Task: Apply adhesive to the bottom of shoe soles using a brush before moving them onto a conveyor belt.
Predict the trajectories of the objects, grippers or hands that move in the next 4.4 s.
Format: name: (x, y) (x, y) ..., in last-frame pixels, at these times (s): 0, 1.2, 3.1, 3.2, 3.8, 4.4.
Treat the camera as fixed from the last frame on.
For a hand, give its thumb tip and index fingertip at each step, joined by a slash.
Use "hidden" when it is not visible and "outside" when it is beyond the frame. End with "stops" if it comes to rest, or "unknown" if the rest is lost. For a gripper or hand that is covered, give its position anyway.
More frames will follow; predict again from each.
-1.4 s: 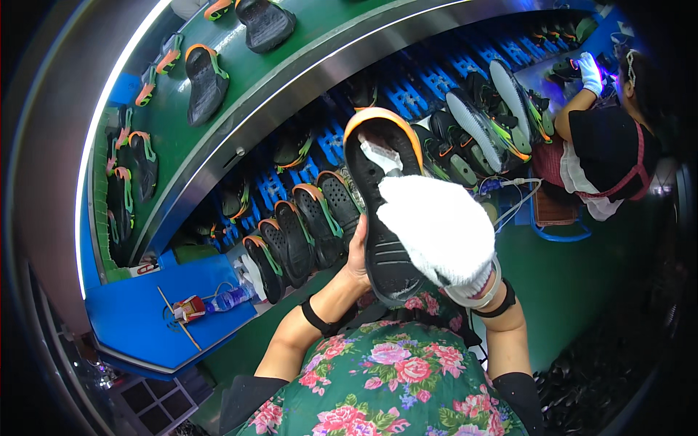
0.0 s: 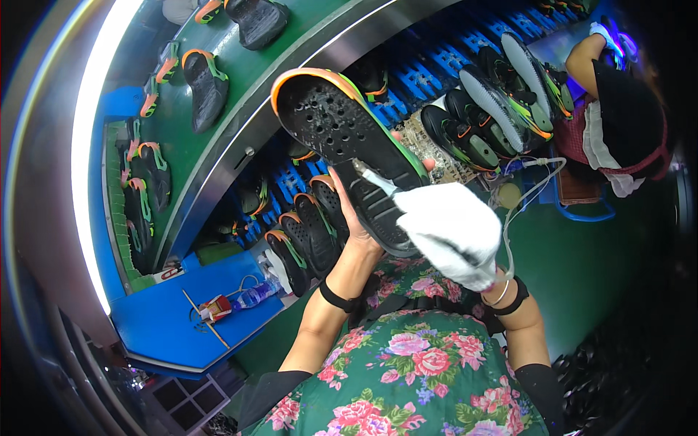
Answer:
black shoe sole with orange and green trim: (351, 158) (354, 157) (405, 166) (405, 169) (403, 193) (382, 152)
glue brush with feed tube: (384, 185) (386, 257) (405, 243) (408, 237) (425, 185) (389, 264)
left hand: (319, 165)/(393, 130) (312, 168)/(398, 142) (361, 163)/(401, 165) (361, 164)/(400, 166) (372, 187)/(414, 187) (343, 152)/(410, 150)
right hand: (415, 234)/(404, 224) (416, 273)/(406, 266) (423, 250)/(419, 240) (429, 243)/(427, 232) (439, 213)/(422, 205) (416, 276)/(412, 268)

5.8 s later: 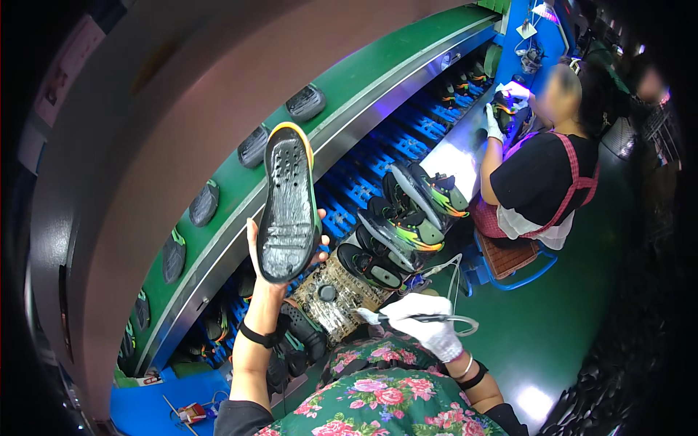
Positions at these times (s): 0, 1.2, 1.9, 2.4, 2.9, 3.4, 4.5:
black shoe sole with orange and green trim: (289, 205) (356, 60) stops
glue brush with feed tube: (387, 317) (354, 291) (342, 296) (334, 299) (334, 297) (332, 299) (337, 295)
left hand: (246, 216)/(304, 198) (367, 67)/(384, 83) (370, 102)/(362, 90) (332, 124)/(320, 108) (325, 137)/(323, 129) (313, 121)/(303, 117) (340, 113)/(309, 76)
right hand: (396, 322)/(391, 316) (345, 295)/(340, 291) (333, 300)/(330, 298) (325, 305)/(322, 303) stops

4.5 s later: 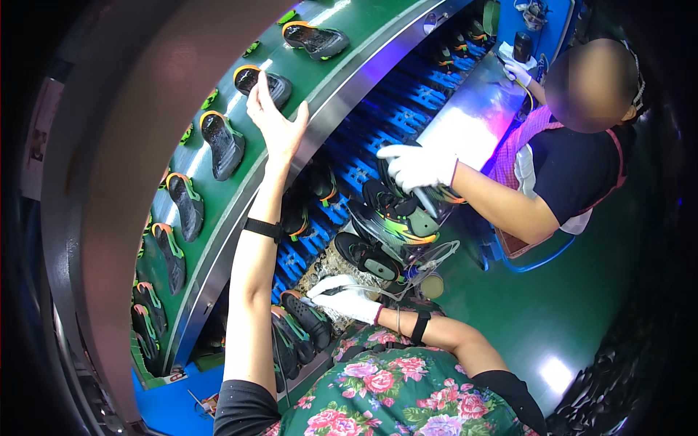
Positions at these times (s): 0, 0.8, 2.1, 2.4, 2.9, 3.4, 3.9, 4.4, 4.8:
left hand: (305, 105)/(260, 75) (336, 117)/(332, 84) (339, 116)/(336, 87) (336, 115)/(332, 87) (336, 116)/(333, 89) (332, 114)/(331, 91) stops

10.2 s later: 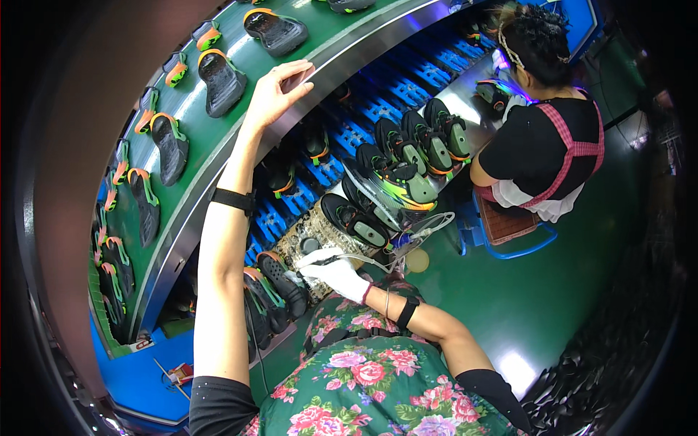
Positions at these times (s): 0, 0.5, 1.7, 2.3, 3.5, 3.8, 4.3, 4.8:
black shoe sole with orange and green trim: (349, 3) hidden outside (326, 2) (319, 2) stops
glue brush with feed tube: (316, 264) (316, 263) (332, 255) (334, 253) (332, 260) (325, 265) (323, 261) (319, 259)
left hand: (309, 87)/(309, 65) (306, 87)/(305, 67) (354, 1)/(343, 3) (343, 7)/(319, 19) (355, 31)/(318, 17) (283, 73)/(280, 55) (235, 77)/(229, 68) (273, 35)/(246, 21)
right hand: (305, 271)/(299, 266) (304, 271)/(299, 266) (320, 262)/(316, 256) (323, 260)/(319, 255) (320, 268)/(315, 264) (317, 271)/(310, 267) (316, 267)/(310, 263) (311, 266)/(305, 261)

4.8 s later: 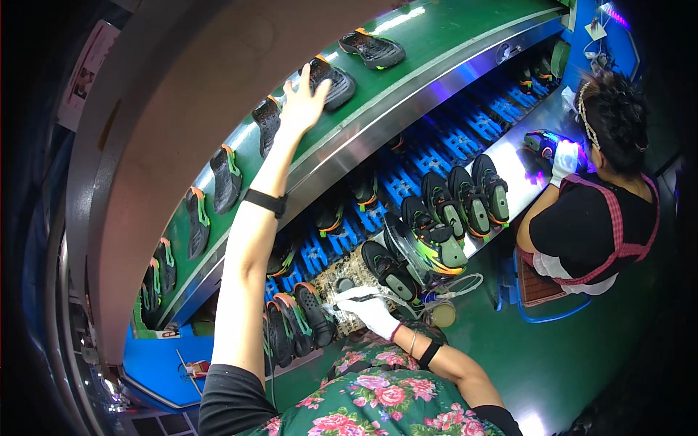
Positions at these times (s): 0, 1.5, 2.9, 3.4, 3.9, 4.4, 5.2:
glue brush with feed tube: (351, 301) (354, 308) (335, 300) (350, 300) (333, 313) (349, 303) (345, 304)
black shoe sole with orange and green trim: hidden hidden hidden hidden hidden (235, 363) (276, 341)
left hand: (331, 84)/(306, 65) (249, 190)/(236, 172) (247, 209)/(251, 212) (247, 206)/(250, 213) (244, 210)/(248, 216) (230, 258)/(233, 251) (273, 370)/(286, 365)
right hand: (342, 306)/(337, 300) (350, 311)/(346, 307) (346, 302)/(339, 297) (361, 305)/(358, 297) (340, 314)/(341, 307) (357, 302)/(355, 297) (353, 303)/(351, 297)

